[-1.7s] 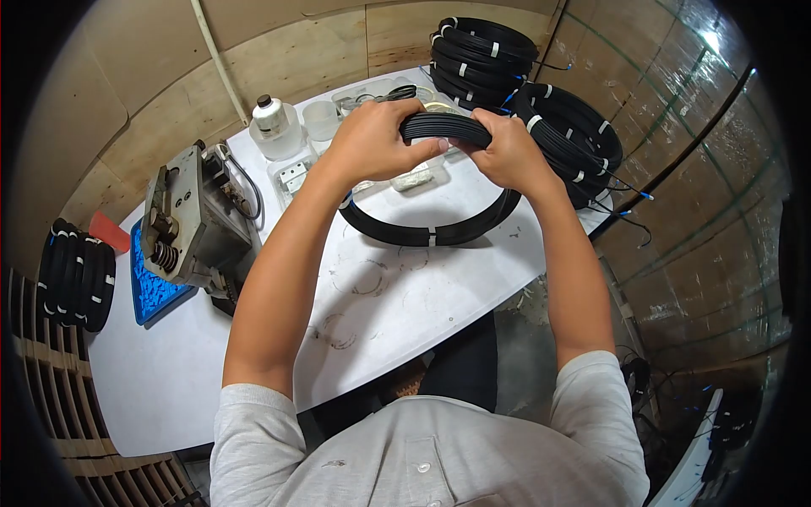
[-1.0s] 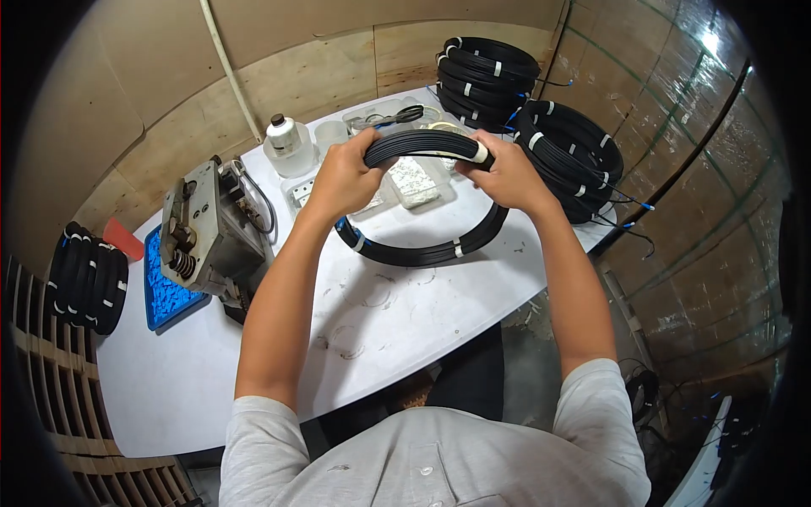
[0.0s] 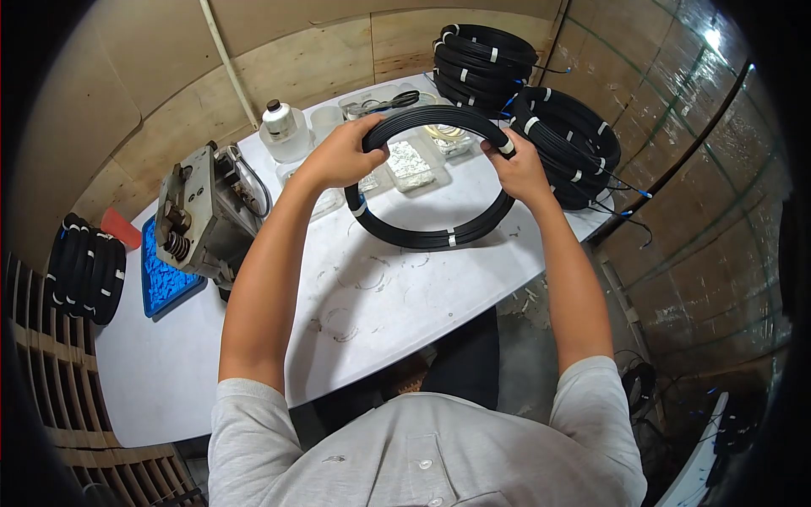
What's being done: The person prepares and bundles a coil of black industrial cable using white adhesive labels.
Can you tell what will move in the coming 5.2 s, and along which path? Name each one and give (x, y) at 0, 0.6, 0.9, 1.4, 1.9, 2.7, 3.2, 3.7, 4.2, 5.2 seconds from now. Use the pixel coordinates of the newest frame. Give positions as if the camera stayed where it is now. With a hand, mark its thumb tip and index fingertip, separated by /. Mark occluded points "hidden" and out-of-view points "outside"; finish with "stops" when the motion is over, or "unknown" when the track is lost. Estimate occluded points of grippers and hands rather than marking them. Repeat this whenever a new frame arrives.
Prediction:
left hand: (386, 154)/(390, 141) (410, 133)/(412, 118) (421, 135)/(420, 123) (435, 139)/(415, 127) (438, 141)/(417, 130) (443, 153)/(412, 139) (448, 155)/(418, 144) (440, 150)/(419, 141) (434, 143)/(417, 138) (422, 175)/(404, 167)
right hand: (478, 145)/(486, 143) (481, 158)/(486, 159) (474, 150)/(468, 114) (470, 154)/(470, 144) (469, 155)/(469, 148) (464, 156)/(468, 150) (470, 154)/(470, 146) (469, 158)/(467, 147) (470, 156)/(474, 152) (449, 136)/(449, 133)

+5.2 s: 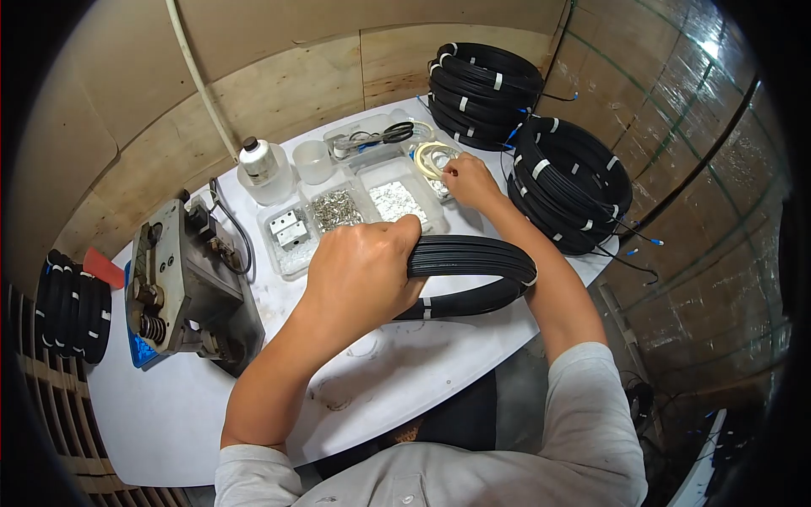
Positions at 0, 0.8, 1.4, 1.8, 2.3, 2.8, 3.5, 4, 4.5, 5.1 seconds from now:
roll of white adhesive tape: (437, 160) (542, 223) (520, 236) (516, 254) (483, 300) (447, 279) (446, 266) (436, 250) (440, 265) (443, 248)
left hand: (420, 261)/(397, 254) (474, 248)/(443, 178) (478, 254)/(459, 190) (470, 253)/(462, 198) (451, 249)/(449, 215) (454, 259)/(452, 221) (456, 241)/(439, 209) (433, 235)/(427, 204) (433, 240)/(430, 211) (425, 242)/(428, 209)
right hand: (447, 178)/(446, 174) (579, 169)/(558, 193) (530, 159)/(523, 154) (514, 178)/(511, 179) (492, 267)/(491, 266) (457, 248)/(448, 250) (492, 232)/(492, 195) (495, 234)/(490, 208) (481, 199)/(458, 195) (434, 199)/(409, 185)

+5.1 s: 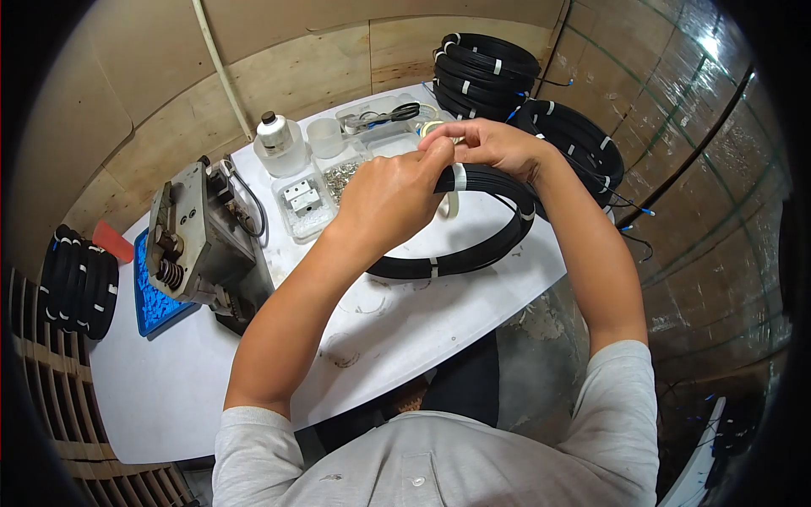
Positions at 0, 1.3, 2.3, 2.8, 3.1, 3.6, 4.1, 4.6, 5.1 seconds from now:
roll of white adhesive tape: (449, 200) (493, 210) (472, 243) (470, 249) (474, 246) (476, 241) (481, 234) (488, 229) (496, 221)
left hand: (434, 188)/(437, 158) (430, 186)/(437, 154) (440, 178)/(440, 152) (431, 177)/(433, 152) (433, 180)/(435, 152) (435, 177)/(435, 152) (444, 177)/(441, 154) (446, 173)/(443, 154) (460, 187)/(431, 149)
right hand: (442, 154)/(419, 144) (485, 257)/(494, 259) (467, 198)/(454, 209) (471, 191)/(455, 207) (476, 184)/(462, 205) (472, 180)/(463, 200) (473, 179)/(467, 207) (460, 232)/(465, 234) (477, 231)/(499, 183)

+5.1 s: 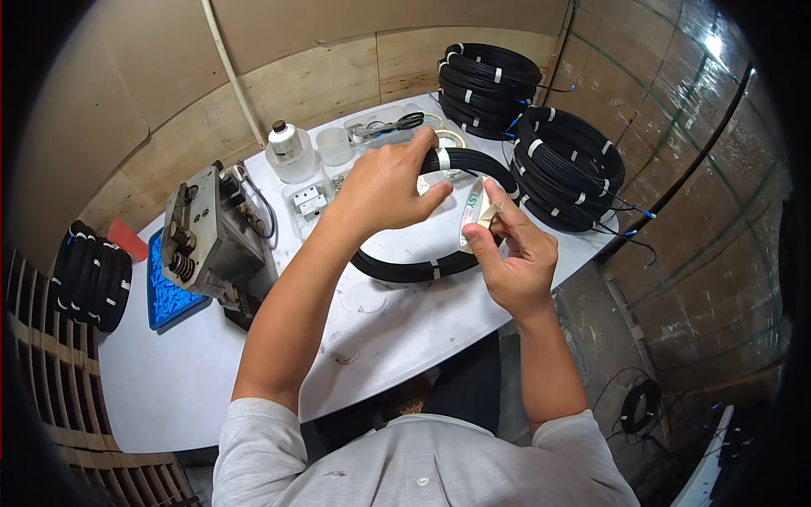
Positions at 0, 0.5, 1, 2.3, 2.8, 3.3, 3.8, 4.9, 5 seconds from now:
black cable coil with white tape bands: (431, 214) (428, 214) (431, 213) (439, 198) (431, 210) (430, 219) (433, 218) stops
roll of white adhesive tape: (478, 217) (440, 199) (440, 204) (444, 138) stops
left hand: (451, 188)/(425, 154) (453, 181)/(423, 156) (419, 186)/(417, 155) (443, 210)/(409, 189) (424, 180)/(411, 166) (399, 203)/(384, 188) (396, 190)/(389, 181) (406, 183)/(392, 180) (405, 183)/(390, 180)
right hand: (464, 228)/(484, 182) (424, 208)/(455, 145) (422, 211)/(430, 171) (445, 142)/(446, 133) (473, 192)/(477, 159) (481, 194)/(486, 175) (485, 196)/(491, 178) (492, 200)/(500, 184) (491, 201)/(499, 184)

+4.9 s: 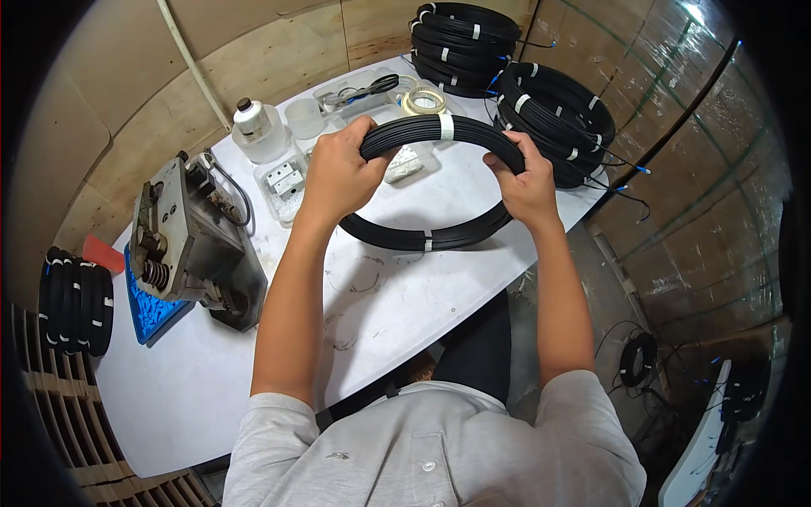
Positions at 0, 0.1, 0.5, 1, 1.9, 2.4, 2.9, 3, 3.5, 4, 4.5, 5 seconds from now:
black cable coil with white tape bands: (431, 183) (430, 182) (434, 179) (436, 175) (431, 172) (427, 171) (427, 171) (427, 171) (430, 173) (442, 162) (433, 99) (442, 139)
left hand: (392, 146)/(375, 144) (390, 146)/(373, 144) (400, 142)/(381, 141) (402, 133)/(386, 127) (398, 129)/(382, 127) (390, 132)/(375, 129) (388, 131)/(375, 127) (389, 131)/(374, 127) (393, 133)/(378, 128) (385, 189)/(366, 167) (386, 171)/(372, 183) (366, 185)/(351, 199)
right hand: (486, 159)/(493, 141) (486, 159)/(493, 142) (488, 155)/(496, 141) (486, 148)/(495, 139) (480, 141)/(490, 138) (471, 140)/(485, 137) (468, 140)/(486, 137) (468, 140)/(484, 136) (474, 139)/(486, 137) (513, 143)/(511, 149) (525, 147)/(519, 146) (534, 140)/(528, 141)

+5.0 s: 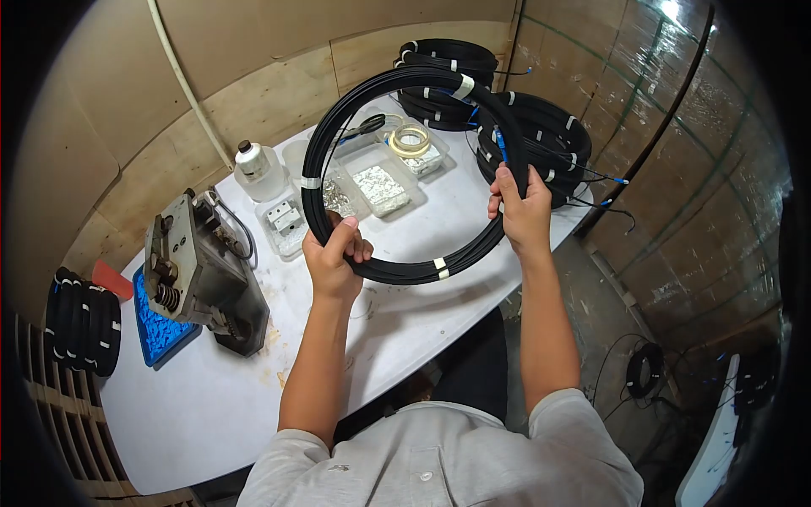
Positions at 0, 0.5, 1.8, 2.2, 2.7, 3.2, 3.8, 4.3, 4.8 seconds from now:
black cable coil with white tape bands: (416, 175) (409, 179) (407, 200) (408, 202) (407, 202) (405, 205) (403, 208) (413, 196) (423, 189)
left hand: (351, 219)/(339, 232) (337, 216)/(327, 231) (332, 215)/(324, 226) (331, 214)/(328, 221) unknown
right hand: (502, 167)/(497, 169) (506, 167)/(492, 176) (516, 173)/(488, 182) (504, 182)/(487, 178) (486, 189)/(485, 177) (484, 187)/(487, 177) (481, 191)/(487, 186) (507, 189)/(506, 184) (517, 194)/(514, 187)

